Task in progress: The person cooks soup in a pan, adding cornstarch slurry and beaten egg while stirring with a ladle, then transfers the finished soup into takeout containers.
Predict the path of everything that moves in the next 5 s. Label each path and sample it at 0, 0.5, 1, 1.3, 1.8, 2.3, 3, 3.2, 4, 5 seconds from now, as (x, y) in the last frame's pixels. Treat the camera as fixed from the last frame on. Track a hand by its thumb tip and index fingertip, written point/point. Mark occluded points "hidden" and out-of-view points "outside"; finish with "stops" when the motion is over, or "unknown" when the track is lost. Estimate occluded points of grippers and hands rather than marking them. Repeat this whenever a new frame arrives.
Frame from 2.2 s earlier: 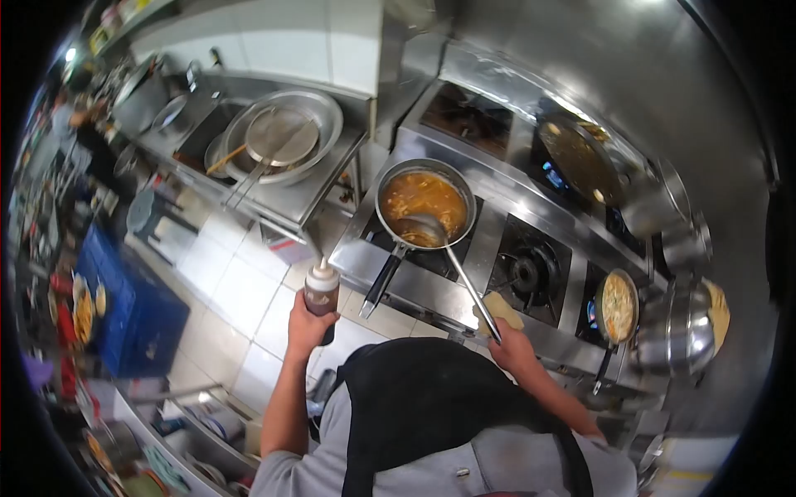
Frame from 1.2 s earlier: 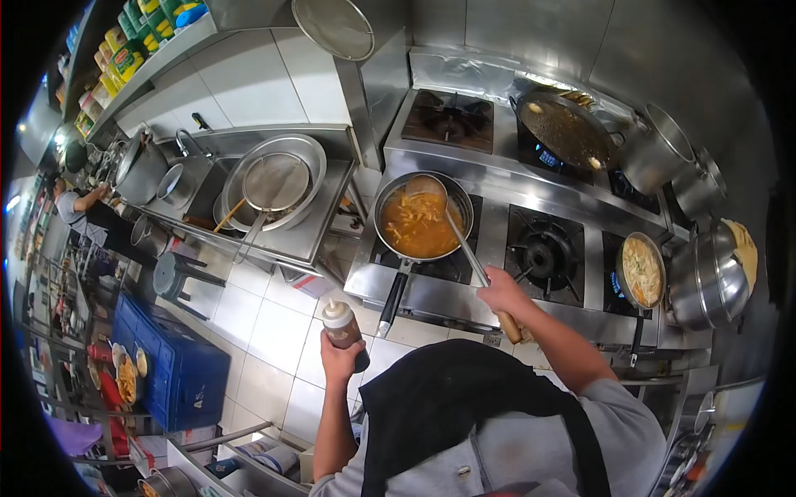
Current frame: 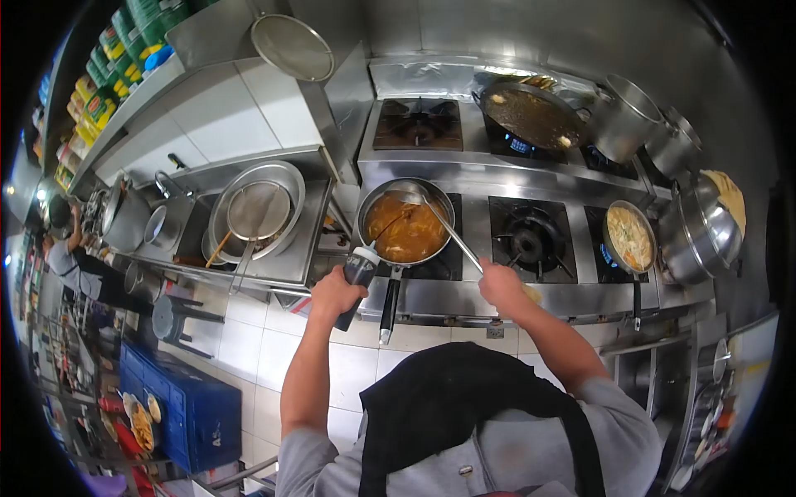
squeeze bottle of dark sauce: (356, 281) (341, 296) (324, 321) (324, 323) (373, 344) (664, 396) hidden hidden hidden hidden
steel ladle with wooden handle: (456, 239) (444, 264) (448, 252) (454, 207) (528, 326) (617, 471) (614, 471) (630, 467) (644, 441) (633, 350)
left hand: (364, 293)/(343, 277) (357, 309)/(332, 293) (340, 333)/(317, 318) (341, 333)/(316, 318) (397, 357)/(360, 326) (662, 411)/(672, 381) unknown
right hand: (487, 279)/(488, 269) (460, 301)/(463, 302) (477, 311)/(483, 304) (488, 292)/(494, 274) (543, 378)/(543, 372) outside (592, 488)/(584, 488) (612, 484)/(605, 483) (649, 464)/(645, 464) (649, 390)/(643, 384)

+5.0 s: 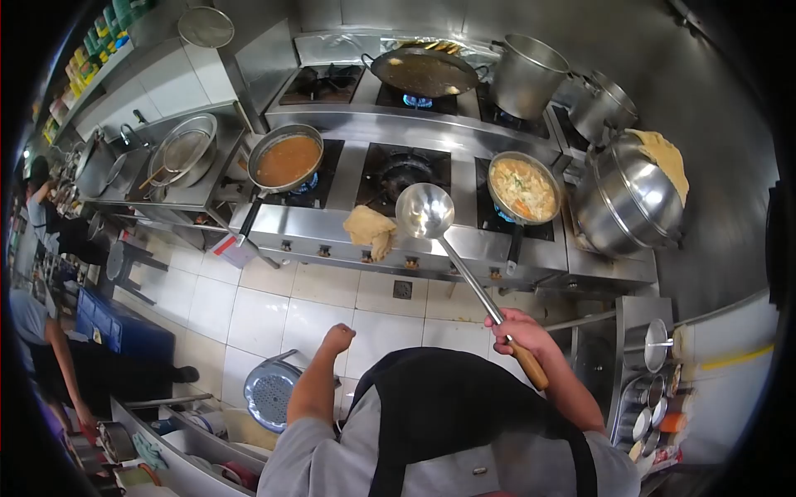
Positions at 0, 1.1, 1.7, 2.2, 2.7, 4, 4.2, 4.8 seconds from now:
steel ladle with wooden handle: (465, 273) (307, 166) (313, 166) (307, 176) (290, 181) (298, 168) (297, 172) (294, 189)
stove burner knob: (286, 246) (304, 254) hidden hidden hidden hidden hidden hidden
left hand: (356, 333)/(351, 335) (291, 248)/(301, 247) (250, 217)/(248, 223) (247, 224)/(245, 228) (252, 316)/(250, 323) (251, 418)/(255, 418) (259, 408)/(264, 415) (241, 357)/(245, 360)
right hand: (496, 333)/(489, 325) (325, 213)/(326, 208) (323, 207)/(324, 201) (317, 208)/(322, 203) (299, 203)/(303, 206) (318, 200)/(319, 188) (323, 199)/(322, 185) (293, 205)/(300, 206)

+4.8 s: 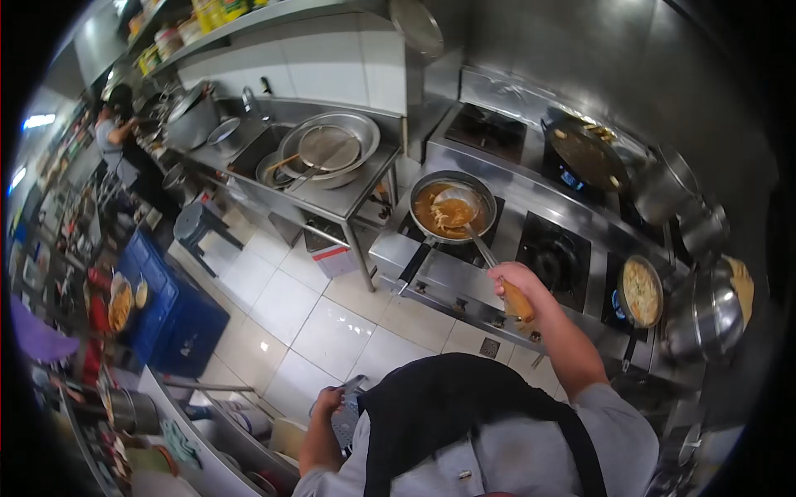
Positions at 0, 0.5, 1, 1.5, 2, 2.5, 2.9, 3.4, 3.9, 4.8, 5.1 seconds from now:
steel ladle with wooden handle: (484, 251) (496, 262) (492, 247) (487, 234) (470, 243) stops
round mesh strainer with wire handle: (328, 149) (328, 149) (328, 149) (328, 149) (332, 140) (476, 129) (599, 117) (630, 157) (599, 167) (573, 141) (582, 143)
left hand: (343, 390)/(344, 393) (368, 382)/(366, 384) (371, 385)/(369, 386) (315, 292)/(322, 292) (325, 181)/(329, 179) (488, 265)/(494, 268) (504, 316)/(509, 311) (397, 383)/(391, 383) (395, 375)/(389, 374) stops
right hand: (492, 273)/(498, 276) (520, 310)/(522, 305) (515, 288)/(516, 282) (501, 265)/(504, 261) (524, 255)/(532, 241) (480, 243)/(480, 240) (622, 234)/(620, 227) (652, 205)/(650, 206) (616, 189)/(618, 181) (600, 166)/(604, 166) (605, 173)/(608, 173)

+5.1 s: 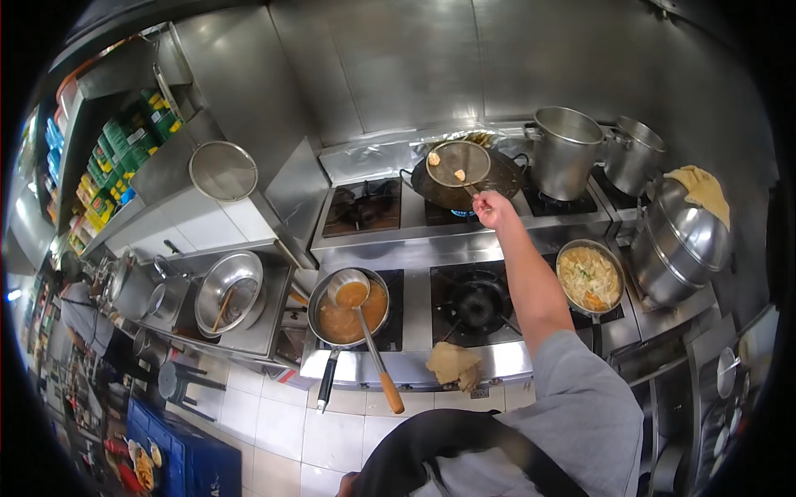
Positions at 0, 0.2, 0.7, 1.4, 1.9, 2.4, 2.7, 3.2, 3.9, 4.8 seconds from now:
round mesh strainer with wire handle: (458, 164) (468, 168) (532, 185) (578, 190) (337, 193) (223, 298) (237, 293) stops
left hand: (362, 468)/(361, 470) (360, 468)/(359, 469) (355, 462)/(354, 463) (356, 454)/(355, 455) (360, 494)/outside outside (343, 495)/outside (342, 457)/(341, 461) (372, 463)/(366, 464) (328, 405)/(338, 407)
right hand: (476, 197)/(478, 194) (488, 205)/(489, 204) (561, 247)/(559, 245) (589, 285)/(590, 283) (356, 264)/(355, 258) (209, 328)/(212, 337) (371, 401)/(377, 406) (498, 374)/(489, 377) (483, 391)/(481, 400) (372, 378)/(377, 376)

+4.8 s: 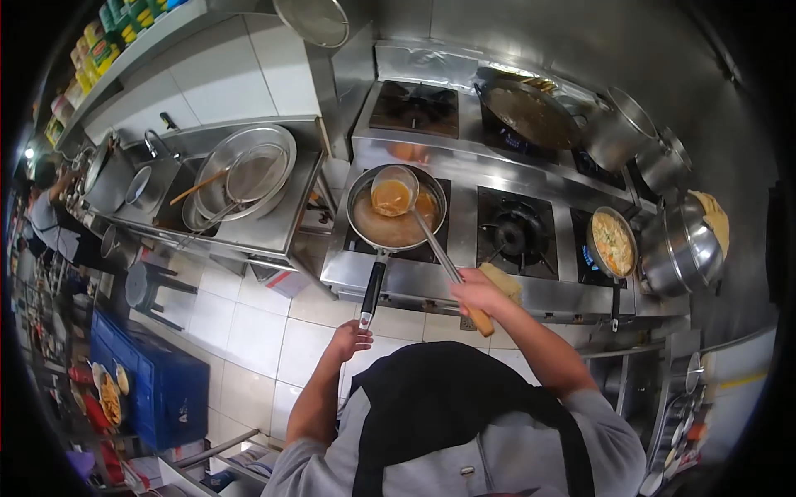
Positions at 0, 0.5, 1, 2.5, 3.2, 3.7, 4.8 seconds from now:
steel ladle with wooden handle: (434, 246) (453, 222) (440, 257) (453, 241) (438, 254) (443, 238) (434, 242)
left hand: (359, 320)/(366, 323) (334, 364)/(335, 374) (345, 371)/(344, 375) (341, 363)/(341, 370) (341, 369)/(341, 374) (344, 365)/(344, 372) (347, 387)/(348, 392)
right hand: (450, 290)/(453, 288) (483, 272)/(485, 263) (469, 295)/(464, 291) (476, 277)/(476, 269) (461, 297)/(459, 295) (482, 302)/(485, 287) (468, 274)/(458, 274)

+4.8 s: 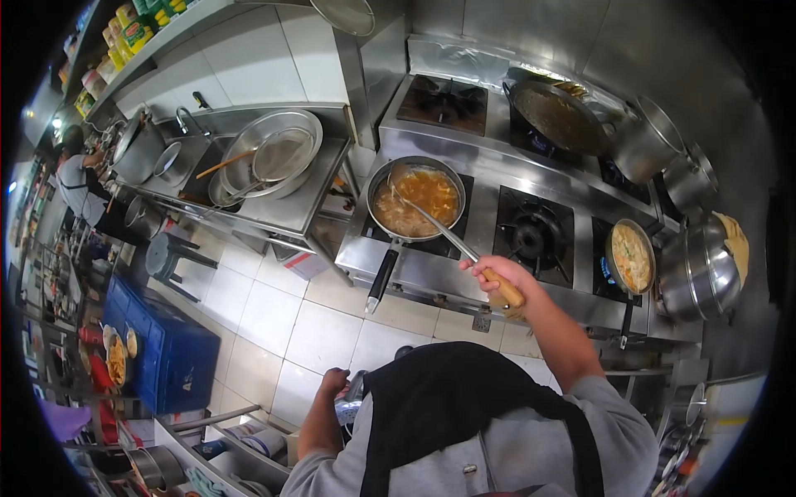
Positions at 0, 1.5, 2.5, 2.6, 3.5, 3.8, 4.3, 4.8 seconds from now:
steel ladle with wooden handle: (448, 235) (466, 227) (469, 229) (466, 227) (637, 389) (632, 468) (588, 491) (630, 480)
left hand: (349, 371)/(349, 376) (350, 358)/(349, 363) (346, 361)/(345, 367) (347, 361)/(346, 367) (484, 363)/(478, 366) (570, 386)/(562, 386) (702, 405)/(703, 400) (697, 416)/(694, 411)
right hand: (476, 270)/(467, 268) (503, 273)/(505, 266) (505, 284)/(504, 282) (493, 290)/(494, 292) (606, 457)/(609, 448) outside outside (616, 494)/(609, 495)

